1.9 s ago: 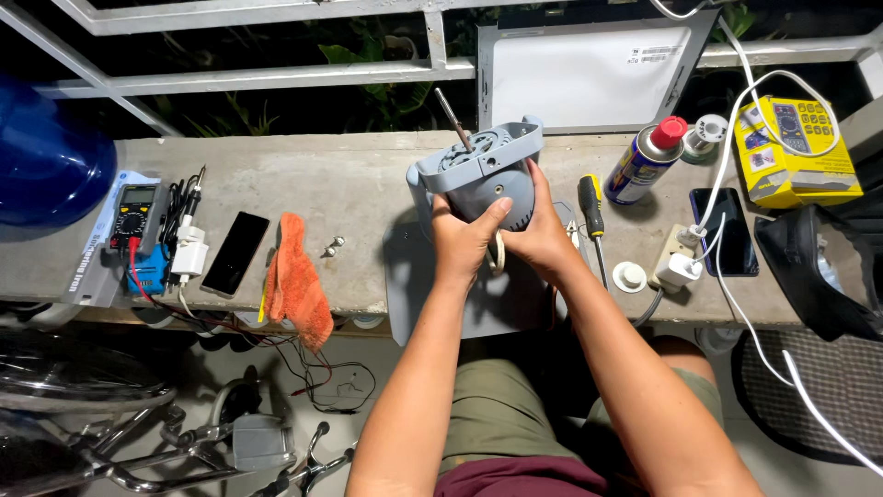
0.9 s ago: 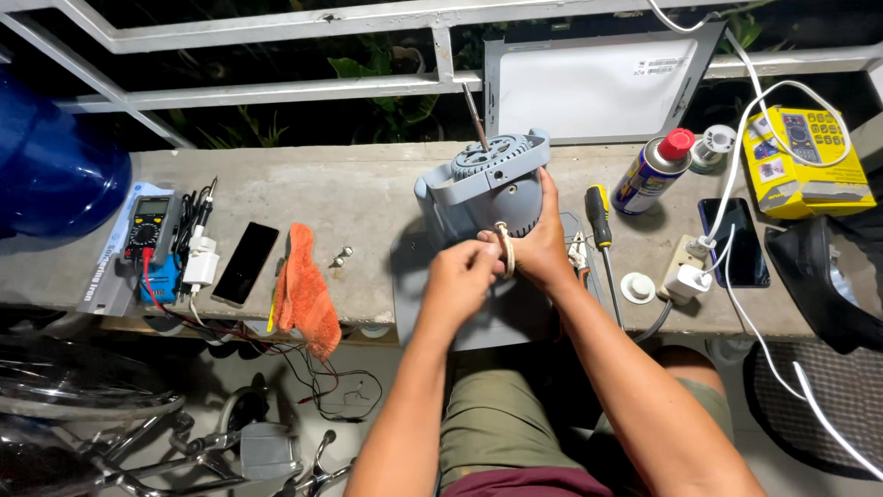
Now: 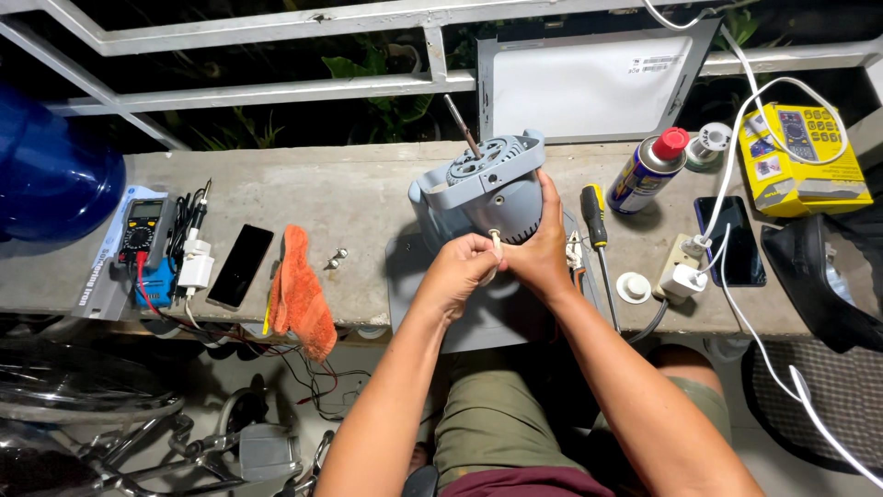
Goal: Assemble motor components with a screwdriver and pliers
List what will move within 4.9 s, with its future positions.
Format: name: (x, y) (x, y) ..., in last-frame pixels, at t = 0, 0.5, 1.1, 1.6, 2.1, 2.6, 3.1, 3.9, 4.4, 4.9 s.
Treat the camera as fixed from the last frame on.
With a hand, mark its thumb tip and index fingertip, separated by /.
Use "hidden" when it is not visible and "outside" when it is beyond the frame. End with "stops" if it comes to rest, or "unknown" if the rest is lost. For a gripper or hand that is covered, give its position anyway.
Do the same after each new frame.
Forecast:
left hand: (504, 256)/(500, 250) (494, 257)/(484, 253) (489, 243)/(490, 242) (474, 236)/(493, 249) (494, 243)/(498, 243) (485, 243)/(492, 249) (490, 246)/(490, 251) (396, 145)/(405, 161) (471, 147)/(475, 137) (489, 188)/(470, 138)
right hand: (482, 241)/(542, 170) (483, 241)/(547, 178) (483, 240)/(552, 185) (483, 243)/(552, 186) (487, 240)/(551, 185) (480, 237)/(551, 185) (483, 240)/(551, 189) (475, 247)/(547, 186) (460, 237)/(515, 168) (462, 238)/(515, 169)

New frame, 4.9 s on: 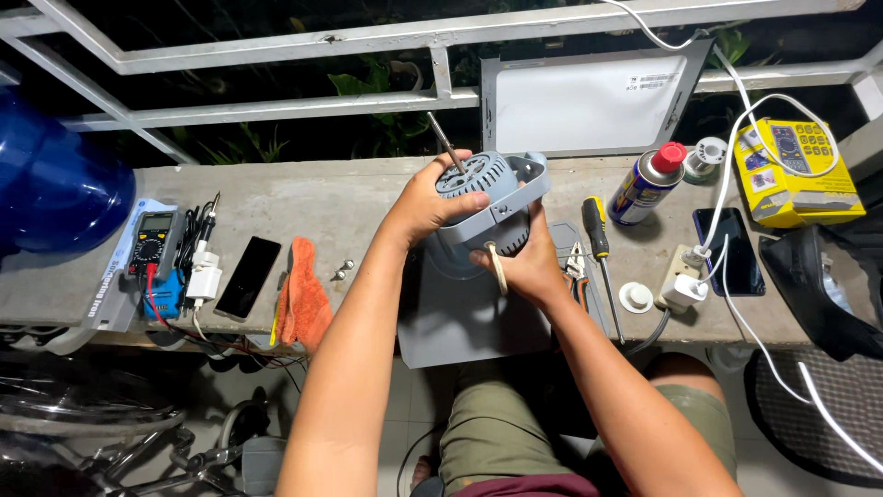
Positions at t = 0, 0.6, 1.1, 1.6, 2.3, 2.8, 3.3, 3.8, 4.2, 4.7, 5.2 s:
gray fan motor assembly: (490, 204) (482, 211) (472, 225) (431, 228) (477, 217) (489, 215) stops
small silver screw: (348, 265) (348, 265) (348, 265) (352, 267) hidden hidden (532, 234) (524, 230) (521, 226) (515, 227) (513, 224)
left hand: (490, 204)/(471, 156) (487, 206)/(464, 163) (461, 226)/(443, 174) (403, 228)/(425, 179) (480, 220)/(458, 172) (498, 215)/(469, 163) (511, 219)/(478, 164) stops
right hand: (464, 252)/(515, 185) (446, 341)/(441, 334) (355, 278)/(343, 266) (356, 273)/(341, 261) (382, 335)/(372, 327) (507, 326)/(489, 309) (543, 250)/(544, 232) (537, 242)/(540, 226) (535, 236)/(533, 226) (525, 239)/(518, 232) (523, 233)/(517, 227)

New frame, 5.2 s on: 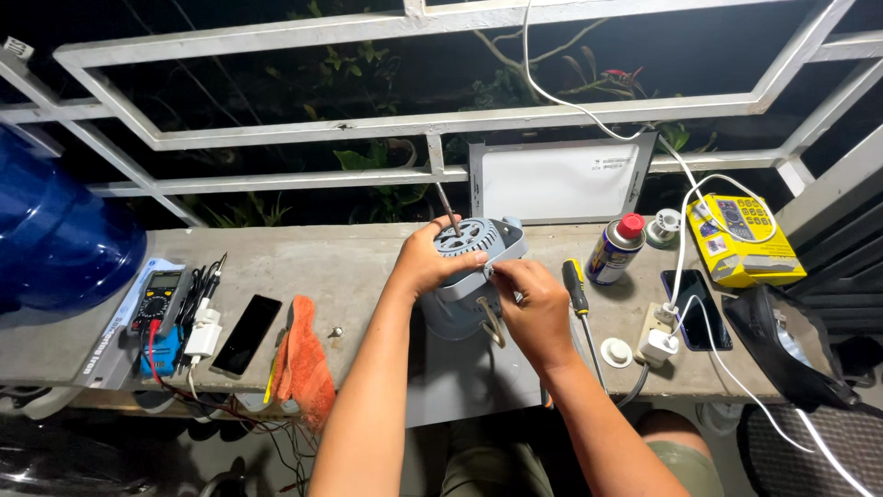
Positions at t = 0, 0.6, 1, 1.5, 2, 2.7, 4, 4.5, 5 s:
right hand: (497, 275)/(491, 270) (495, 261)/(511, 284) (492, 274)/(501, 273) (490, 271)/(505, 278) (487, 273)/(508, 287) (489, 278)/(498, 276) (495, 273)/(510, 283) stops

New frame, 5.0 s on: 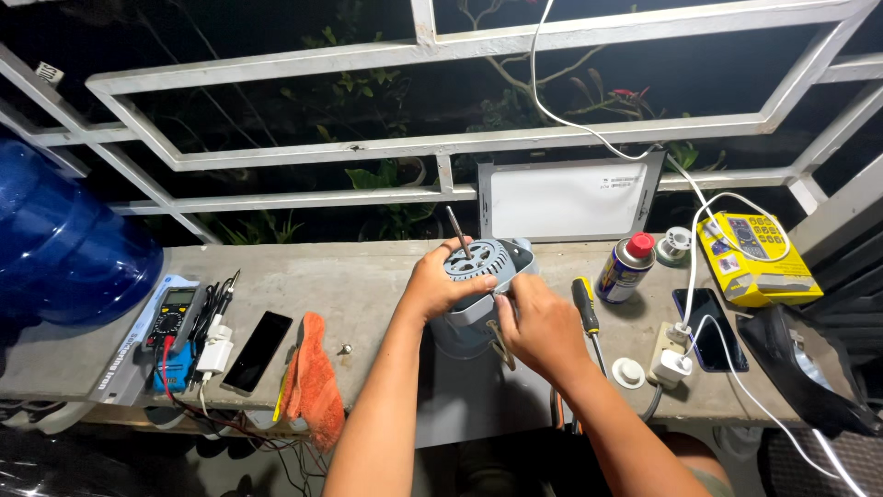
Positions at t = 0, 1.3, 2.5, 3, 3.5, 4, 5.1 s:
gray fan motor assembly: (483, 283) (483, 282) (482, 283) (488, 283) (492, 284) (493, 288) (497, 307)
left hand: (496, 286)/(472, 242) (498, 285)/(473, 238) (497, 285)/(471, 238) (498, 290)/(473, 237) (493, 300)/(477, 237) (488, 296)/(521, 228) (508, 327)/(525, 244)
right hand: (499, 298)/(516, 303) (514, 281)/(528, 303) (502, 296)/(515, 302) (505, 233)/(500, 234) (507, 243)/(493, 235) (542, 259)/(539, 244) (534, 306)/(550, 302)

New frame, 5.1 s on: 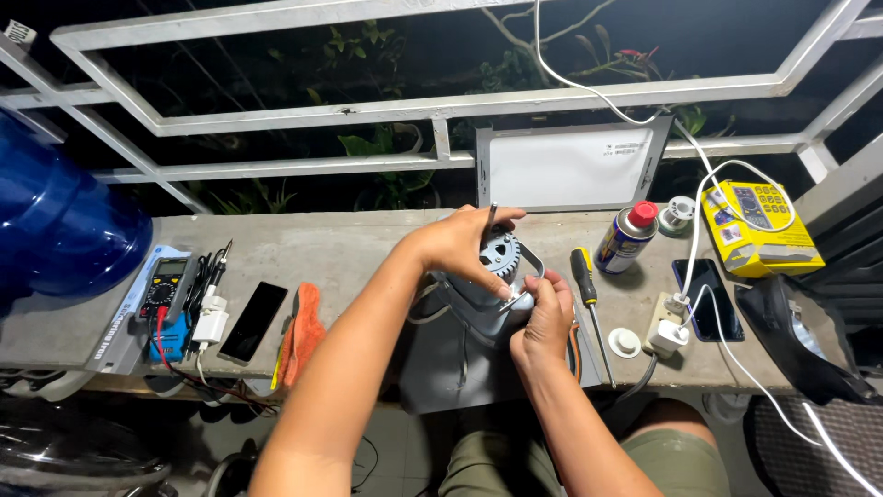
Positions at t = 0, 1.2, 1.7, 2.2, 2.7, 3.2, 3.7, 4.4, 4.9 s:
gray fan motor assembly: (494, 277) (493, 263) (509, 262) (514, 265) (512, 265) (506, 267) (482, 281) (467, 282) (456, 283)
left hand: (504, 297)/(523, 213) (518, 278)/(483, 215) (517, 290)/(503, 213) (515, 299)/(504, 220) (510, 298)/(496, 217) (499, 289)/(496, 219) (501, 311)/(481, 240) unknown
right hand: (531, 276)/(547, 272) (529, 250)/(519, 249) (530, 279)/(547, 270) (532, 290)/(549, 267) (526, 293)/(545, 262) (457, 379)/(454, 383) (327, 364)/(327, 349) (343, 335)/(342, 336) (355, 330)/(347, 337)

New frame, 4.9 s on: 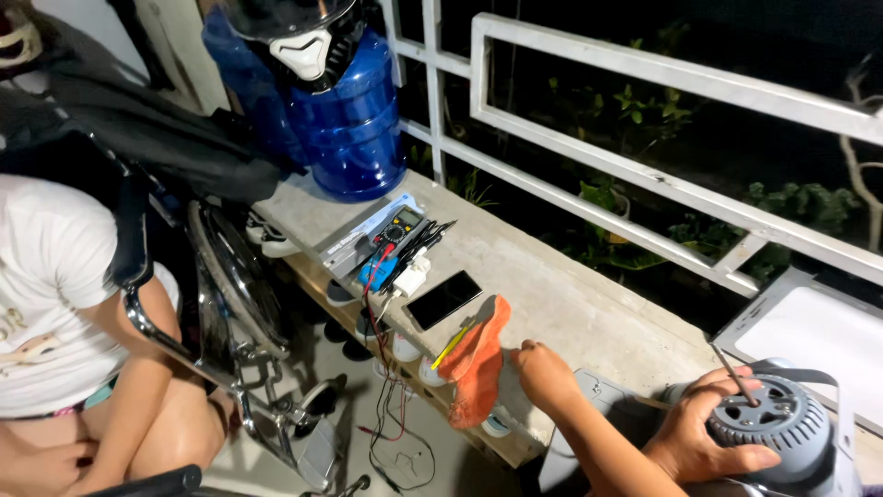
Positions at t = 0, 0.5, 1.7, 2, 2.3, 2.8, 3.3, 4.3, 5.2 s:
gray fan motor assembly: (770, 436) (801, 448) (826, 464) (830, 461) (833, 458) (827, 458) (831, 460) (836, 460) (829, 458)
small silver screw: hidden hidden outside outside (881, 451) outside outside hidden hidden
left hand: (768, 457)/(758, 393) (790, 462)/(775, 391) (828, 475)/(794, 389) (831, 475)/(794, 390) (833, 474)/(787, 389) (828, 467)/(781, 392) (826, 469)/(778, 395) (830, 469)/(784, 396) (823, 464)/(778, 393)
right hand: (535, 369)/(521, 369) (558, 378)/(541, 367) outside outside outside outside outside outside outside

